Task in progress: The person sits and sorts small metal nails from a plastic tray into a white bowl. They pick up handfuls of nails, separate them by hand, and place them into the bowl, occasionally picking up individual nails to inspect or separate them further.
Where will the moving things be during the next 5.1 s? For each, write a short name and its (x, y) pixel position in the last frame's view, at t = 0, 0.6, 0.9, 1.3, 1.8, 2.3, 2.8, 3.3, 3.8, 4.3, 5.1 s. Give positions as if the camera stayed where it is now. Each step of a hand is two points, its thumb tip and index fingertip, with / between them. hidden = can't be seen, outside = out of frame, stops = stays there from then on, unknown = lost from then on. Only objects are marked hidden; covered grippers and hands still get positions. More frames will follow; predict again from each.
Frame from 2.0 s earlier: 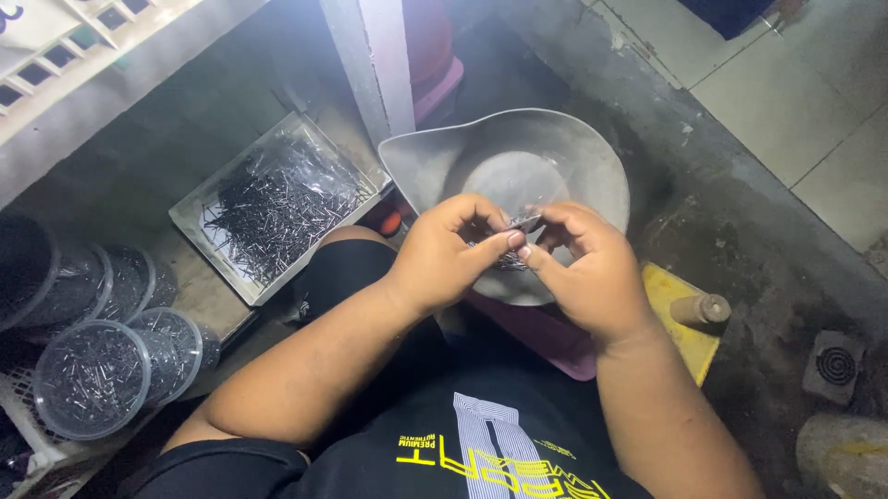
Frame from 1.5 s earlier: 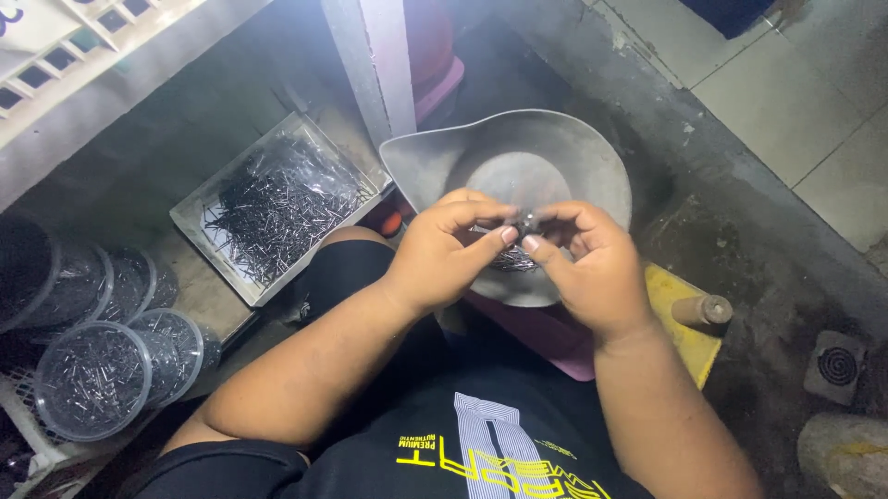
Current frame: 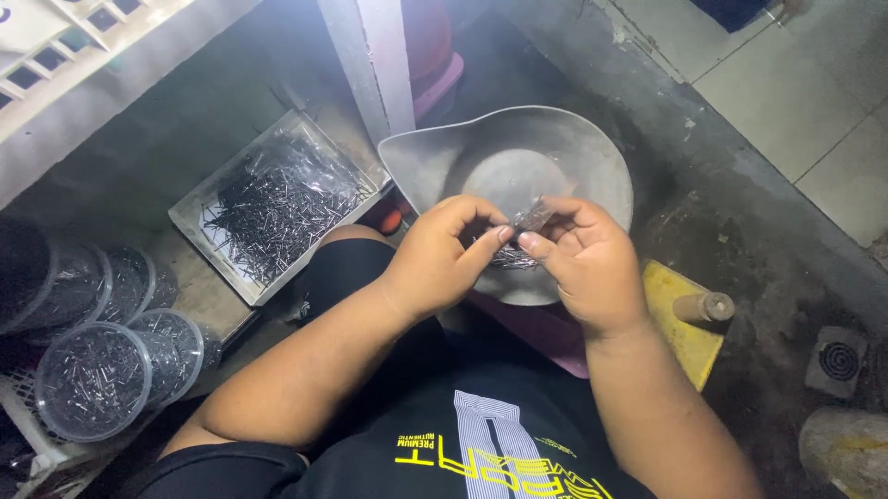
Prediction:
left hand: (504, 231)/(505, 221) (512, 226)/(514, 218) (514, 232)/(515, 220) (510, 225)/(508, 219) (505, 213)/(508, 206) (503, 212)/(503, 203) (503, 206)/(501, 207) (504, 235)/(508, 221) (503, 239)/(509, 212) stops
right hand: (520, 238)/(536, 203) (517, 247)/(531, 212) (510, 258)/(525, 211) (510, 246)/(527, 213) (518, 239)/(528, 199) (508, 246)/(520, 195) (501, 254)/(507, 224) (516, 247)/(511, 227) (522, 231)/(519, 214) (530, 216)/(533, 204) (535, 232)/(537, 201)

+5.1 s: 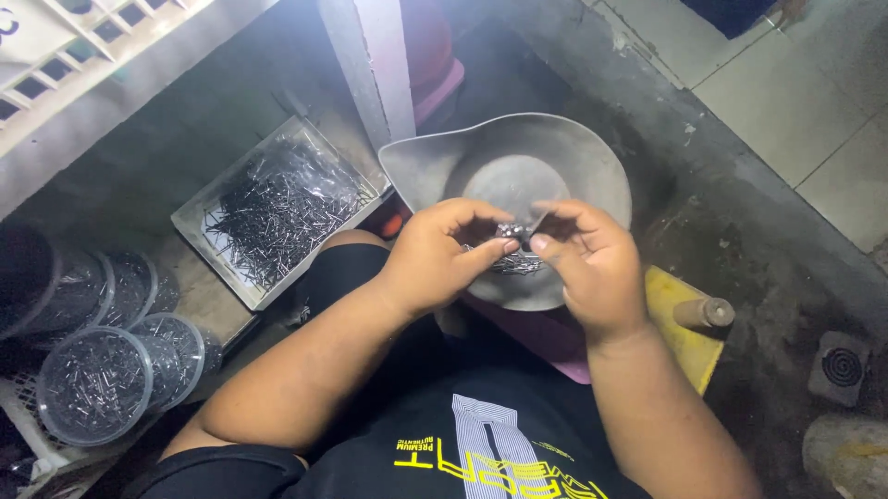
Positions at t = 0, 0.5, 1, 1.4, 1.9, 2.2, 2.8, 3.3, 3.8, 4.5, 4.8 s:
small clear bag of nails: (516, 231) (516, 231) (520, 232) (505, 241) (494, 250) (482, 278) (478, 304) (480, 285) (498, 257) (496, 236) (471, 220)
left hand: (508, 243)/(510, 217) (510, 239)/(519, 213) (505, 240)/(519, 221) (506, 252)/(514, 220) (473, 262)/(482, 239) (465, 289)/(476, 268) (458, 317)/(469, 297) (460, 296)/(473, 276) (481, 263)/(492, 244) (487, 248)/(494, 223) (471, 230)/(473, 207)
right hand: (535, 237)/(536, 207) (517, 250)/(524, 221) (509, 255)/(518, 220) (509, 265)/(521, 232) (497, 263)/(503, 236) (484, 290)/(493, 265) (475, 314)/(486, 290) (488, 295)/(493, 276) (500, 271)/(509, 256) (517, 239)/(521, 217) (515, 268)/(521, 249)

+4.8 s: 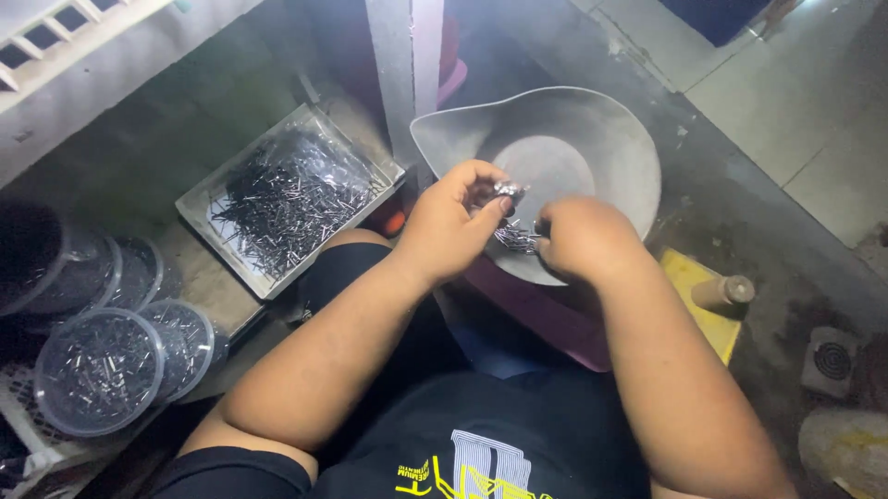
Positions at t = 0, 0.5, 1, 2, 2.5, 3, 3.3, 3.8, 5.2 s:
small clear bag of nails: (505, 194) (493, 191) (514, 198) (502, 190) (509, 191) (515, 197) (521, 200) (523, 199) (536, 200)
pinch of metal nails: hidden hidden hidden hidden hidden (603, 163) (585, 175) (590, 169) hidden
left hand: (506, 203)/(507, 181) (514, 211)/(505, 168) (525, 206)/(532, 175) (531, 191)/(527, 184) (531, 197)/(523, 175) (537, 199)/(527, 189) (542, 206)/(531, 191) (537, 206)/(529, 199) (553, 206)/(542, 196)
right hand: (541, 248)/(545, 230) (539, 243)/(540, 236) (627, 166)/(618, 158) (554, 251)/(550, 235) (555, 242)/(552, 246) (624, 176)/(620, 169) (608, 187)/(614, 185) (610, 180)/(600, 169) (618, 190)/(564, 154)

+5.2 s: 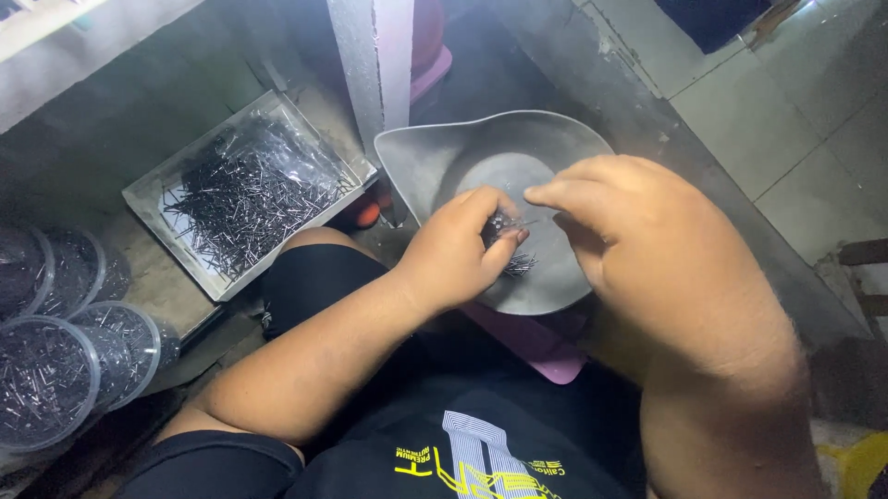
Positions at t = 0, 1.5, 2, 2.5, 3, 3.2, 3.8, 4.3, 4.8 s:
small clear bag of nails: (502, 226) (468, 207) (480, 215) (480, 214) (488, 213) (487, 214) (516, 227) (517, 234) (464, 203)
pinch of metal nails: hidden (541, 216) (537, 188) (540, 194) hidden hidden hidden hidden hidden
left hand: (519, 234)/(509, 223) (484, 217)/(489, 178) (494, 227)/(498, 191) (492, 226)/(497, 192) (498, 229)/(501, 194) (493, 238)/(505, 194) (512, 247)/(517, 232) (516, 249)/(520, 226) (480, 218)/(483, 198)
right hand: (581, 237)/(529, 194) (560, 217)/(547, 209) (555, 195)/(547, 190) (559, 203)/(550, 194) (561, 174)/(553, 152) (575, 173)/(572, 153) (543, 212)/(543, 205) (550, 220)/(537, 203) (518, 261)/(517, 254)

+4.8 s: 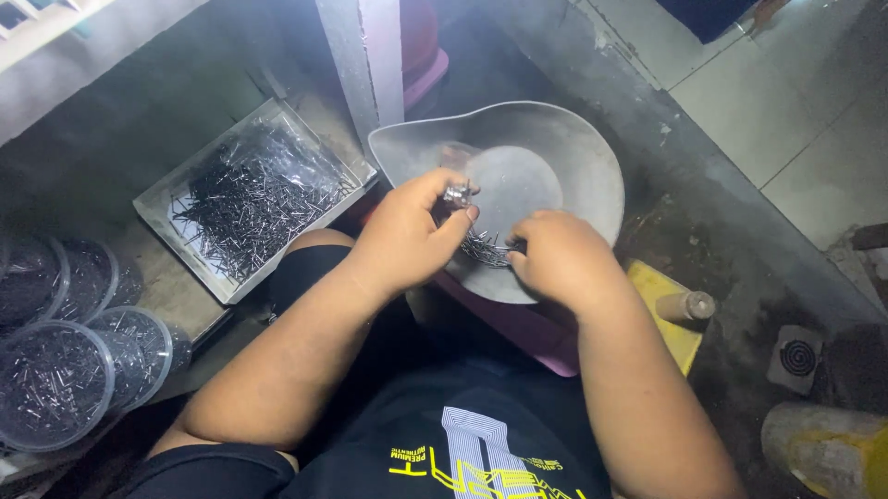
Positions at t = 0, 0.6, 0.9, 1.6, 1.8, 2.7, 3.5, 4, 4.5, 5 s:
small clear bag of nails: (455, 197) (459, 204) (460, 210) (473, 216) (482, 214) (488, 218) (487, 217) (491, 218) (500, 210) (504, 214)
pinch of metal nails: hidden hidden (511, 227) (548, 191) (548, 195) (551, 209) (551, 199) hidden hidden hidden
left hand: (471, 211)/(473, 191) (471, 211)/(468, 203) (478, 214)/(468, 206) (490, 216)/(473, 213) (502, 217)/(487, 203) (515, 227)/(492, 208) (514, 223)/(489, 211) (518, 231)/(507, 211) (497, 232)/(501, 202) (494, 229)/(501, 208)
right hand: (513, 253)/(513, 246) (495, 262)/(501, 256) (516, 232)/(513, 226) (558, 197)/(550, 191) (561, 202)/(551, 200) (565, 219)/(560, 202) (565, 207)/(560, 193) (555, 178)/(549, 156) (534, 193)/(528, 195) (512, 227)/(515, 198)

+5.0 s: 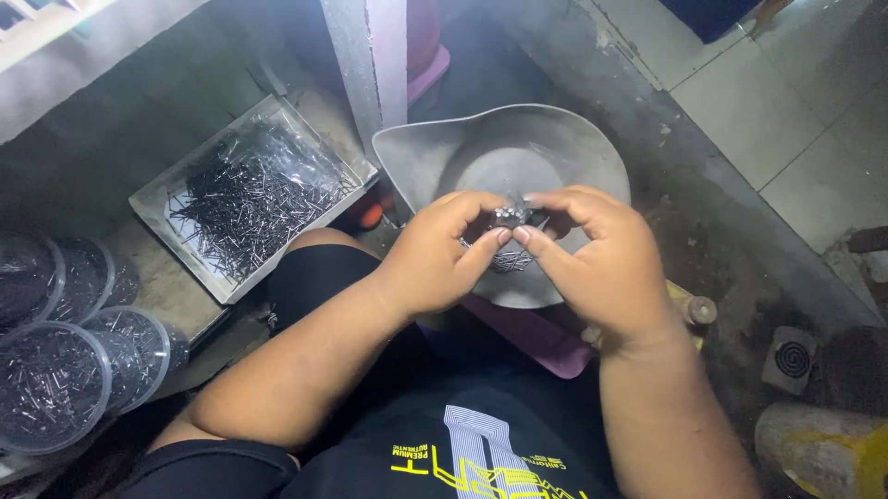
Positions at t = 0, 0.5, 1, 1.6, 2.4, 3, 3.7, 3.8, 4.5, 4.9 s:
small clear bag of nails: (512, 218) (519, 220) (516, 220) (515, 224) (517, 227) (515, 231) (513, 235) (516, 238) (496, 243) (494, 244)
left hand: (501, 233)/(509, 212) (506, 239)/(515, 210) (504, 236)/(506, 208) (504, 232)/(511, 201) (498, 220)/(501, 214) (497, 230)/(499, 214) (499, 239)/(502, 214) (497, 239)/(509, 222) (474, 246)/(478, 220) (478, 235)/(478, 226)
right hand: (520, 232)/(524, 202) (519, 238)/(530, 201) (528, 230)/(533, 220) (529, 237)/(529, 232) (535, 237)/(529, 217) (540, 240)/(533, 227) (541, 245)/(528, 234) (544, 244)/(531, 235) (523, 249)/(504, 227) (521, 254)/(502, 232)

